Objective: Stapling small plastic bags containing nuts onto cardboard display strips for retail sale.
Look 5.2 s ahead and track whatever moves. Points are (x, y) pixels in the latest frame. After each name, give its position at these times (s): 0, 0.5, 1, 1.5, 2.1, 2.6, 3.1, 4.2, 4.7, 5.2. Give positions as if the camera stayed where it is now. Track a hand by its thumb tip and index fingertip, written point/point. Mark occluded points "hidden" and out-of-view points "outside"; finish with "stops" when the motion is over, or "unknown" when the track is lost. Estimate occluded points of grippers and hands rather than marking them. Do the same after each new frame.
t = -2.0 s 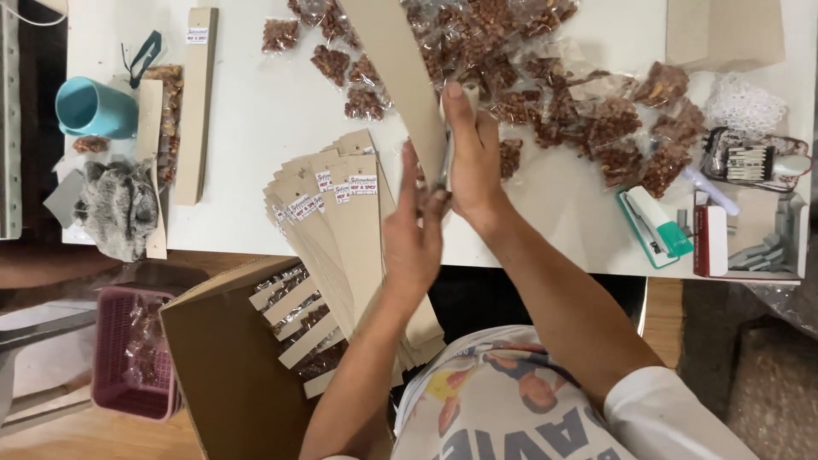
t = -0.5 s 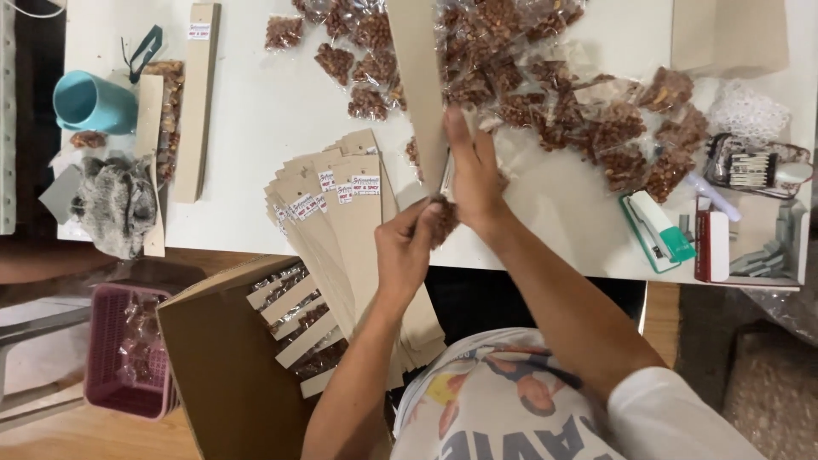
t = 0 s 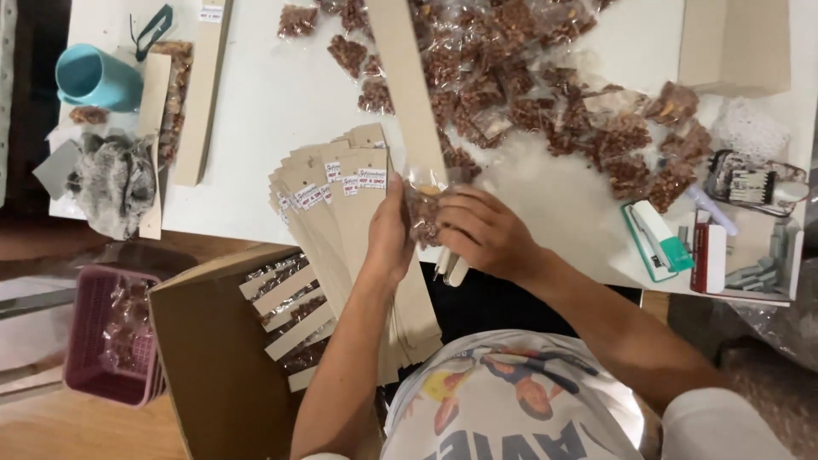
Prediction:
beige hand stapler: (452, 264) (463, 146) (495, 126) (478, 138) (486, 118) (524, 153) (463, 138) (531, 285) (553, 237) (457, 123)
labelled cardboard display strip: (404, 83) (423, 73) (376, 97) (396, 98) (431, 96) (402, 120) (429, 109) (390, 141) (400, 139) (414, 143)
small clear bag of nuts: (427, 234) (447, 224) (446, 229) (457, 233) (461, 241) (465, 244) (464, 246) (463, 253) (454, 263) (456, 268)
small clear bag of nuts: (426, 208) (447, 203) (441, 208) (452, 216) (460, 227) (461, 230) (461, 233) (456, 241) (449, 250) (451, 255)
small clear bag of nuts: hidden hidden hidden (449, 186) (459, 201) (451, 208) (458, 219) (449, 228) (445, 235) (449, 241)
small clear bag of nuts: hidden hidden hidden hidden hidden hidden (451, 193) (434, 201) (433, 207) (446, 226)
small clear bag of nuts: hidden hidden hidden hidden hidden hidden hidden (530, 214) (492, 294) (441, 201)
left hand: (397, 180)/(420, 183) (429, 181)/(442, 202) (414, 183)/(412, 181) (421, 176)/(416, 176) (436, 186)/(437, 211) (428, 179)/(413, 178) (423, 167)/(443, 167) (408, 175)/(407, 177) (403, 179)/(399, 175) (413, 182)/(431, 192)
right hand: (439, 225)/(444, 224) (470, 166)/(470, 168) (506, 132)/(506, 108) (451, 162)/(463, 143) (469, 103)/(462, 133) (542, 155)/(541, 136) (458, 158)/(458, 127) (532, 279)/(530, 240) (501, 260)/(504, 250) (397, 141)/(424, 125)

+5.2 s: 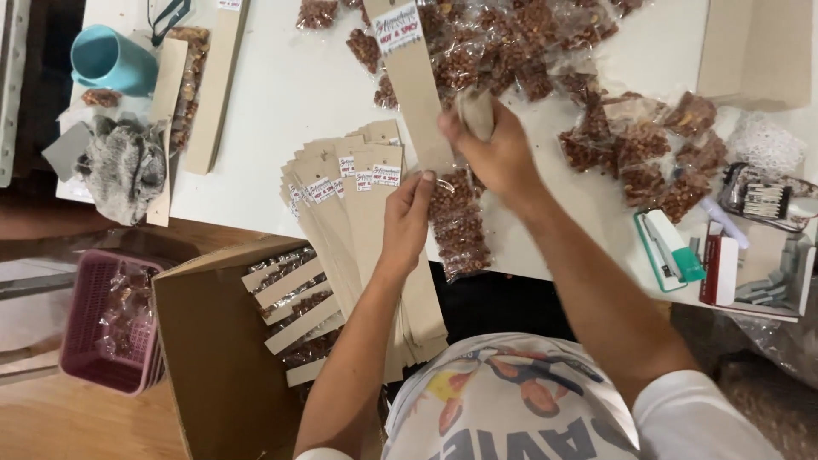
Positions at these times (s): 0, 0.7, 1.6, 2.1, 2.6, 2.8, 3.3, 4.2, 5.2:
beige hand stapler: (477, 115) (526, 287) (458, 98) (457, 182) (500, 186) (532, 141) (537, 162) (488, 95) (590, 9)
labelled cardboard display strip: (429, 134) (378, 142) (439, 138) (364, 173) (392, 159) (399, 159) (406, 158) (454, 128) (456, 146)
small clear bag of nuts: (467, 263) (461, 242) (461, 254) (465, 254) (485, 248) (488, 251) (492, 252) (485, 255) (501, 266)
small clear bag of nuts: (464, 249) (451, 231) (459, 240) (453, 243) (474, 237) (476, 239) (481, 240) (481, 239) (497, 250)
small clear bag of nuts: (460, 235) (443, 219) (456, 226) (441, 231) (462, 226) (466, 227) (470, 228) (478, 223) (491, 234)
small clear bag of nuts: (458, 220) (433, 207) (453, 211) (427, 220) (450, 214) (454, 215) (458, 217) (475, 208) (486, 218)
small clear bag of nuts: (455, 194) (415, 183) (452, 196) (413, 209) (437, 201) (442, 202) (447, 202) (471, 194) (479, 203)
small clear bag of nuts: hidden (513, 238) (447, 174) (391, 188) (416, 174) (423, 176) (428, 175) (468, 179) (475, 186)
small clear bag of nuts: (477, 169) (477, 169) (474, 150) (472, 140) (513, 147) (508, 145) (517, 144) (464, 152) (468, 156)
left hand: (426, 175)/(444, 185) (390, 169)/(374, 163) (431, 169)/(439, 191) (366, 178)/(364, 176) (393, 164)/(398, 163) (397, 166)/(401, 163) (402, 166)/(406, 161) (431, 130)/(443, 130) (442, 122)/(426, 121)
right hand: (415, 131)/(442, 116) (524, 273)/(524, 255) (450, 56)/(420, 81) (469, 161)/(471, 157) (518, 168)/(517, 168) (529, 151)/(534, 129) (555, 156)/(545, 136) (464, 109)/(476, 92) (567, 13)/(571, 12)

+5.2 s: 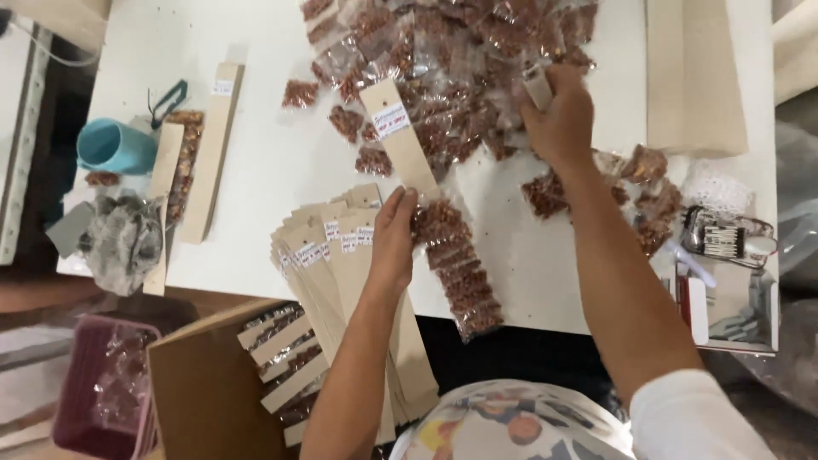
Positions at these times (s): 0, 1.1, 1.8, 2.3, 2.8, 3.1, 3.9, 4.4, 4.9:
beige hand stapler: (538, 87) (498, 232) (509, 253) (484, 211) (516, 96) (449, 120) (483, 126) (572, 155) (491, 129)
labelled cardboard display strip: (429, 211) (421, 207) (412, 208) (413, 196) (419, 197) (431, 193) (408, 236) (122, 412) hidden
small clear bag of nuts: (481, 322) (490, 312) (504, 320) (487, 305) (481, 300) (478, 301) (324, 368) (235, 407) hidden
small clear bag of nuts: (476, 307) (479, 298) (490, 304) (478, 290) (474, 285) (472, 285) hidden hidden hidden
small clear bag of nuts: (469, 291) (468, 284) (474, 287) (469, 275) (466, 272) (466, 271) hidden hidden hidden
small clear bag of nuts: (463, 276) (458, 271) (462, 271) (458, 260) (458, 258) (460, 256) hidden hidden hidden
small clear bag of nuts: (456, 261) (447, 255) (450, 254) (448, 246) (449, 245) (454, 241) hidden hidden hidden
small clear bag of nuts: (450, 247) (437, 240) (437, 237) (438, 230) (440, 232) (446, 226) hidden hidden hidden
small clear bag of nuts: hidden (416, 213) (405, 201) (415, 196) (420, 199) (432, 196) hidden hidden hidden
small clear bag of nuts: hidden hidden hidden hidden (462, 106) (422, 170) (416, 241) (132, 409) hidden
left hand: (414, 194)/(402, 188) (401, 198)/(392, 182) (380, 189)/(376, 188) (388, 182)/(382, 170) (393, 161)/(388, 156) (377, 157)/(410, 152) (390, 242)/(401, 264) (97, 420)/(108, 406) (339, 240)/(310, 214)
right hand: (518, 91)/(522, 89) (474, 227)/(481, 231) (492, 278)/(486, 265) (462, 236)/(473, 226) (475, 121)/(484, 112) (424, 138)/(441, 137) (492, 85)/(464, 120) (547, 142)/(544, 155) (461, 139)/(466, 124)

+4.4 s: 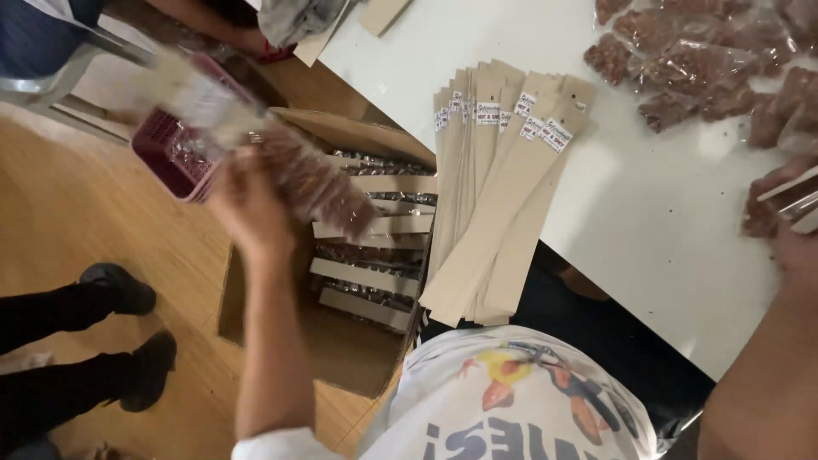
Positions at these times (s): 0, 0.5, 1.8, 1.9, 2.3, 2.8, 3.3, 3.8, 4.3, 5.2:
beige hand stapler: (795, 202) outside outside outside (777, 40) (719, 274) (669, 287) (655, 227) (740, 182) (662, 151)
labelled cardboard display strip: (507, 204) (507, 204) hidden hidden hidden (486, 226) (485, 175) (694, 71) (703, 55) (686, 69)
small clear bag of nuts: hidden hidden (675, 251) (675, 251) (675, 251) (675, 251) (684, 254) (597, 241) (617, 220) (580, 200)
left hand: (251, 148)/(261, 142) (550, 128)/(546, 82) (598, 180)/(611, 117) (600, 178)/(608, 118) (573, 190)/(587, 150) (460, 296)/(434, 259) (437, 257)/(433, 258) (608, 189)/(622, 213) (627, 179)/(636, 184) (594, 194)/(591, 151)
right hand: (778, 172)/(760, 184) (769, 103)/(786, 89) outside outside (765, 55)/(785, 19) (701, 270)/(713, 258) (681, 299)/(710, 262) (637, 227)/(657, 210) (689, 175)/(723, 146) (714, 91)/(651, 112)

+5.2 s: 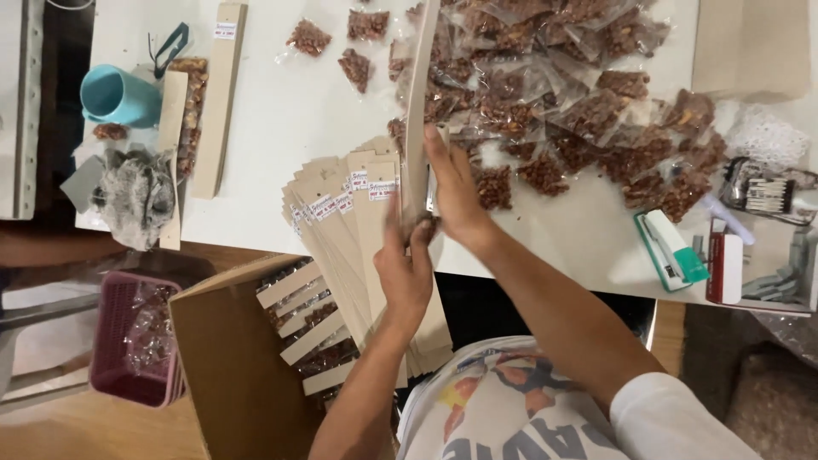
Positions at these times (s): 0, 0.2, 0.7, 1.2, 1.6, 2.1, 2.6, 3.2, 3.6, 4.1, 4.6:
beige hand stapler: (435, 172) (462, 176) (461, 152) (443, 129) (495, 133) (456, 138) (468, 119) (474, 140) (483, 105) (580, 100) (498, 135)
labelled cardboard display strip: (417, 102) (302, 107) (383, 81) (399, 68) (349, 99) (393, 81) (437, 80) (417, 85) (422, 78) (435, 110) (447, 98)
small clear bag of nuts: (422, 230) (406, 224) (434, 217) (431, 222) (429, 226) (446, 226) (459, 215) (467, 225) (467, 221) (482, 241) (482, 245)
small clear bag of nuts: (493, 188) (488, 183) (425, 200) (423, 207) (421, 213) (442, 213) (451, 213) (462, 213) (466, 209) (478, 224) (479, 232)
small clear bag of nuts: hidden hidden hidden hidden hidden (438, 194) (457, 198) (458, 203) (466, 206) (474, 210) (477, 220)
small clear bag of nuts: hidden hidden hidden hidden hidden hidden hidden (452, 191) (463, 190) (471, 195) (475, 208)
left hand: (423, 223)/(398, 194) (388, 208)/(399, 220) (380, 167)/(415, 187) (433, 188)/(440, 207) (400, 183)/(389, 183) (420, 174)/(439, 178) (446, 183)/(461, 186) (412, 151)/(442, 151) (442, 173)/(455, 193) (452, 169)/(437, 169) (457, 168)/(470, 171)
right hand: (419, 125)/(415, 144) (482, 182)/(476, 159) (435, 165)/(447, 167) (431, 94)/(415, 109) (484, 143)/(495, 116) (433, 155)/(447, 144) (452, 84)/(426, 103) (454, 144)/(467, 150) (460, 70)/(445, 102) (571, 104)/(589, 94) (477, 148)/(488, 138)

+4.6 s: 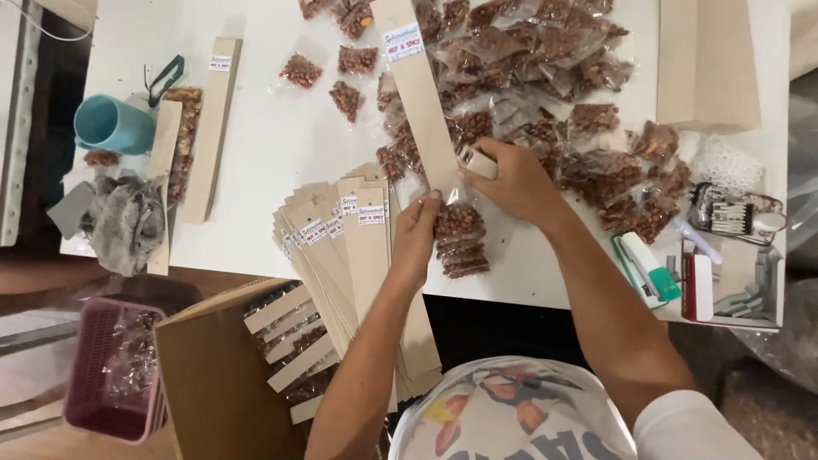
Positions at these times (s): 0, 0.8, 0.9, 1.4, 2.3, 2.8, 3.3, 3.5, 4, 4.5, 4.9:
beige hand stapler: (478, 162) (492, 150) (513, 133) (468, 146) (496, 180) (558, 190) (491, 147) (482, 142) (502, 129) (514, 137) (465, 163)
labelled cardboard display strip: (429, 128) (409, 155) (408, 155) (426, 147) (459, 161) (500, 182) (448, 162) (437, 165) (456, 161) (461, 171) (433, 163)
small clear bag of nuts: (467, 267) (465, 271) (466, 275) (465, 282) (485, 287) (525, 314) (507, 297) (494, 291) (488, 283) (477, 277) (456, 278)
small clear bag of nuts: (463, 254) (459, 257) (460, 261) (461, 268) (484, 272) (514, 300) (496, 285) (485, 277) (486, 269) (478, 266) (456, 265)
small clear bag of nuts: (460, 243) (453, 243) (453, 247) (458, 254) (482, 258) (506, 286) (484, 272) (475, 262) hidden hidden hidden
small clear bag of nuts: (459, 231) (448, 230) (448, 234) (456, 240) (480, 246) (500, 274) (475, 259) (468, 250) hidden hidden hidden
small clear bag of nuts: hidden hidden (494, 125) (450, 212) (481, 242) (497, 258) (465, 243) (462, 238) (470, 238) (481, 239) (456, 229)
strip of metal staples: hidden hidden hidden hidden hidden hidden (761, 268) (702, 225) (480, 209) hidden hidden
left hand: (440, 193)/(453, 196) (422, 194)/(408, 191) (416, 195)/(406, 191) (426, 196)/(443, 207) (460, 200)/(463, 227) (489, 236)/(495, 245) (452, 219)/(451, 239) (441, 219)/(447, 228) (464, 209)/(470, 233) (459, 216)/(474, 201) (437, 203)/(451, 209)
right hand: (459, 175)/(469, 165) (510, 143)/(505, 137) (506, 141)/(509, 109) (436, 152)/(448, 158) (473, 220)/(478, 183) (718, 237)/(724, 224) (763, 273)/(763, 263) (696, 243)/(719, 217) (479, 211)/(481, 206) (567, 61)/outside (443, 156)/(454, 155)

